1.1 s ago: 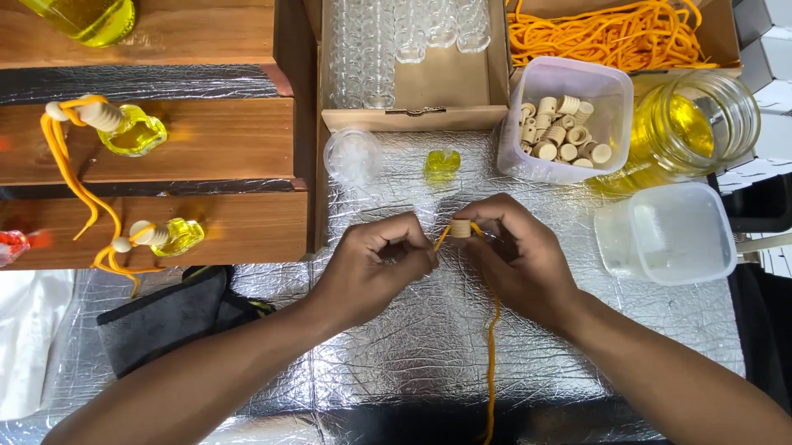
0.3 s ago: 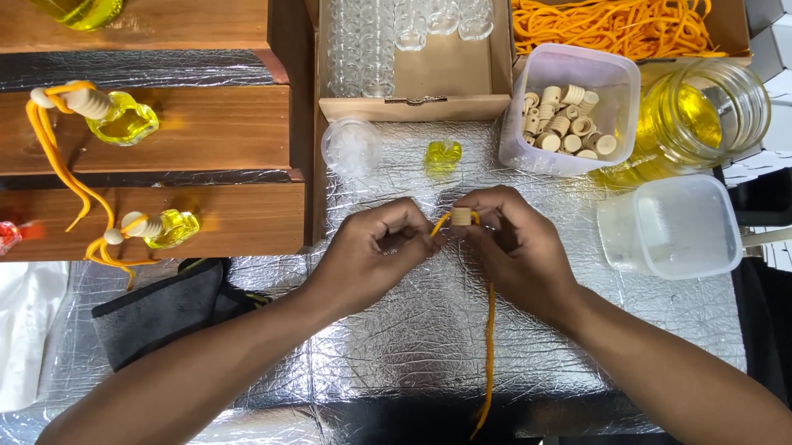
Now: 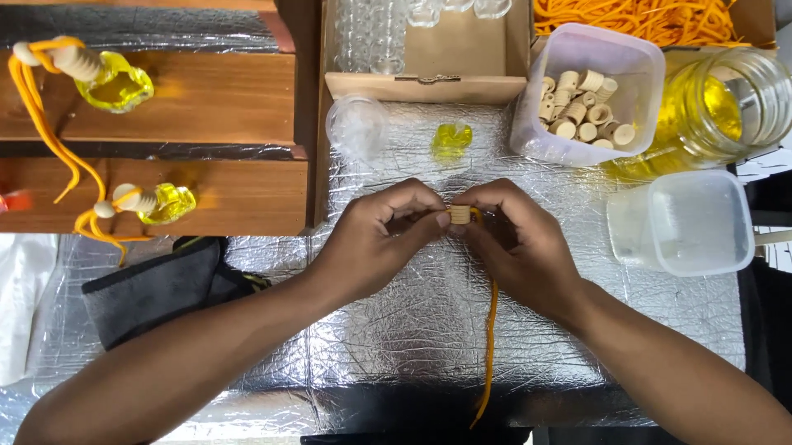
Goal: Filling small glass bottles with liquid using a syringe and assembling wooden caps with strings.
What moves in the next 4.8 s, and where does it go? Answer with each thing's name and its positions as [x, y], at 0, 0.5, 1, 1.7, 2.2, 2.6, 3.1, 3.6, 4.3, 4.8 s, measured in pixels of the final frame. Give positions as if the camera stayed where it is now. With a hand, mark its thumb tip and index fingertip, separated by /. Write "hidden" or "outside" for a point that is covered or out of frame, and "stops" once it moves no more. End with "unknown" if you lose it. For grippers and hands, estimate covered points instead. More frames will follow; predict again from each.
wooden bottle cap: [459, 215] [462, 213] [473, 204] [457, 220] [455, 223] [452, 229] [449, 230] [474, 199] [474, 192] [450, 214]
orange string: [493, 297] [491, 292] [486, 261] [456, 262] [445, 258] [439, 262] [447, 265] [471, 247] [471, 261] [472, 259]
left hand: [445, 219]/[449, 221] [441, 217]/[450, 222] [439, 226]/[442, 241] [442, 218]/[487, 207] [444, 219]/[470, 209] [448, 222]/[471, 213] [439, 216]/[470, 222] [470, 265]/[478, 269] [458, 246]/[475, 242] [444, 217]/[443, 207]
right hand: [462, 228]/[456, 202] [464, 222]/[461, 199] [467, 214]/[466, 192] [447, 235]/[455, 208] [446, 239]/[457, 209] [448, 235]/[445, 205] [453, 236]/[446, 217] [477, 206]/[481, 183] [481, 194]/[479, 179] [456, 216]/[457, 202]

